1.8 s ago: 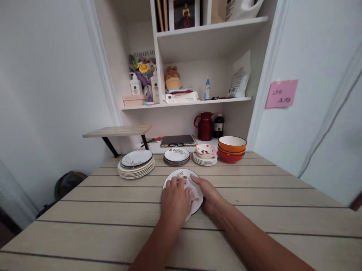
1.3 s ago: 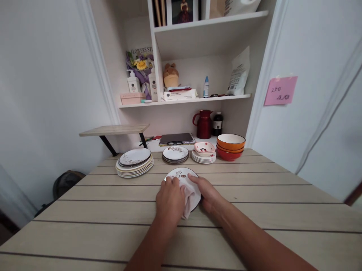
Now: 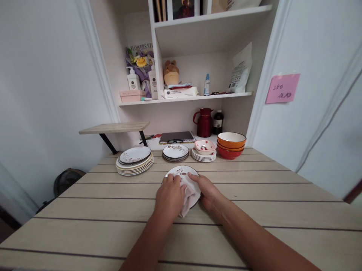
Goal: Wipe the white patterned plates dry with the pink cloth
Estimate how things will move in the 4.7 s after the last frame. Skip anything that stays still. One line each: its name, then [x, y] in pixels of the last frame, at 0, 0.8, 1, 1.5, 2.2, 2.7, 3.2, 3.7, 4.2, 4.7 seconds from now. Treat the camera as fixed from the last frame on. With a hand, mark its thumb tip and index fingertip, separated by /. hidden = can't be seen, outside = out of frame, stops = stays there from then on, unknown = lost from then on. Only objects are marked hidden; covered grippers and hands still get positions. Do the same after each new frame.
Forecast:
pink cloth: [187, 194] [186, 194] [186, 186] [184, 184] [189, 179] [183, 163] [185, 165] [174, 170] [178, 180] [163, 184]
left hand: [184, 186]/[181, 183] [182, 185]/[180, 182] [182, 188]/[187, 176] [185, 192]/[181, 173] [178, 185]/[182, 179] [185, 191]/[188, 178] [177, 187]/[176, 182] [183, 187]/[186, 182] [195, 198]/[199, 201] [184, 186]/[187, 189]
right hand: [187, 174]/[183, 176] [186, 174]/[182, 176] [187, 174]/[183, 175] [191, 170]/[186, 173] [193, 169]/[187, 172] [192, 167]/[184, 173] [194, 166]/[186, 171] [190, 168]/[183, 175] stops

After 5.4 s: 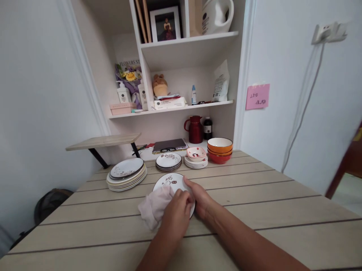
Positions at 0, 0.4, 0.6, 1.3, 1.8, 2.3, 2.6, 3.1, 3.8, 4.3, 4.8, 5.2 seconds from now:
left hand: [187, 205]/[192, 207] [178, 199]/[178, 199] [182, 201]/[184, 202] [177, 199]/[177, 199] [187, 207]/[190, 207] [183, 200]/[185, 204] [181, 201]/[182, 202] [191, 208]/[192, 208] [192, 207]/[187, 216] [192, 208]/[190, 215] [192, 208]/[185, 218] [194, 210]/[191, 217]

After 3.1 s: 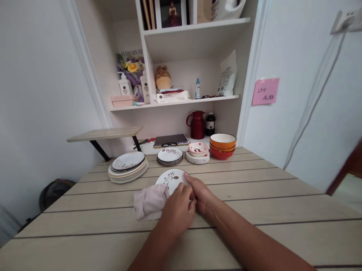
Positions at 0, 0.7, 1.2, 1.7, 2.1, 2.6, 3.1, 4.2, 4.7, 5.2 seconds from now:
pink cloth: [150, 202] [150, 202] [150, 202] [150, 202] [150, 202] [163, 196] [162, 191] [171, 184] stops
left hand: [192, 201]/[193, 201] [193, 200]/[187, 209] [193, 202]/[190, 208] [193, 201]/[186, 210] [195, 203]/[191, 210] [163, 198]/[164, 189] [156, 198]/[163, 185] [172, 188]/[176, 180] [172, 188]/[176, 178] [172, 192]/[176, 179]
right hand: [184, 173]/[185, 184] [183, 174]/[178, 180] [182, 175]/[179, 179] [182, 176]/[178, 179] [182, 176]/[178, 180] [183, 174]/[177, 178] [184, 173]/[178, 178] [186, 173]/[181, 177] [184, 175]/[178, 180] [187, 173]/[180, 177]

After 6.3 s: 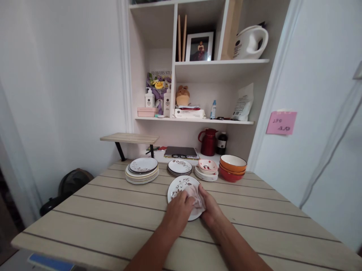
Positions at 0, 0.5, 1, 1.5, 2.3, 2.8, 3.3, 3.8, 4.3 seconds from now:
white patterned plate with dark rim: [185, 198] [186, 200] [185, 199] [185, 201] [185, 205] [186, 201] stops
pink cloth: [193, 198] [182, 189] [194, 199] [182, 189] [183, 186] [182, 189] [189, 191] [181, 189] [189, 194]
left hand: [190, 205]/[193, 201] [176, 196]/[179, 191] [192, 206]/[197, 201] [177, 196]/[180, 190] [181, 196]/[185, 188] [178, 199]/[180, 191] [185, 200]/[189, 192] [175, 199]/[179, 191] [186, 200]/[189, 193]

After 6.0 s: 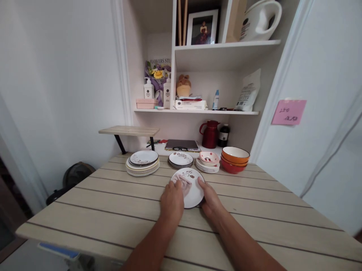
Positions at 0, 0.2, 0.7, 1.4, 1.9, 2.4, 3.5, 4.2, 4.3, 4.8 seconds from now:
pink cloth: [182, 183] [184, 184] [192, 187] [181, 181] [194, 187] [181, 178] [185, 180] [198, 192] [195, 187] [181, 181]
left hand: [179, 190]/[179, 186] [180, 191]/[181, 186] [188, 193]/[193, 186] [180, 189]/[180, 186] [195, 201]/[200, 186] [180, 188]/[175, 181] [181, 190]/[178, 184] [194, 200]/[193, 192] [192, 197]/[190, 187] [179, 188]/[175, 187]

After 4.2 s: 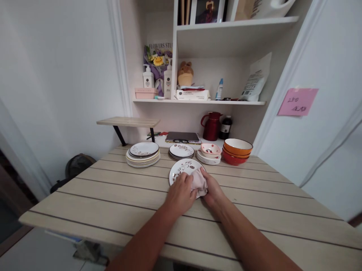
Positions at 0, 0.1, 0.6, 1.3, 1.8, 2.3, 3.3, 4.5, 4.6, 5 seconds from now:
pink cloth: [199, 182] [195, 178] [181, 172] [198, 181] [180, 168] [192, 176] [194, 178] [193, 179] [193, 179] [186, 172]
left hand: [195, 190]/[194, 182] [192, 188]/[191, 178] [180, 179]/[175, 177] [195, 191]/[195, 185] [176, 177]/[173, 173] [186, 184]/[185, 179] [187, 186]/[187, 181] [188, 187]/[188, 182] [189, 187]/[189, 182] [182, 180]/[179, 177]
right hand: [199, 168]/[194, 170] [198, 168]/[193, 170] [194, 171]/[190, 172] [199, 168]/[195, 170] [195, 169]/[189, 172] [198, 168]/[192, 170] [197, 170]/[194, 171] [193, 174]/[191, 173] stops

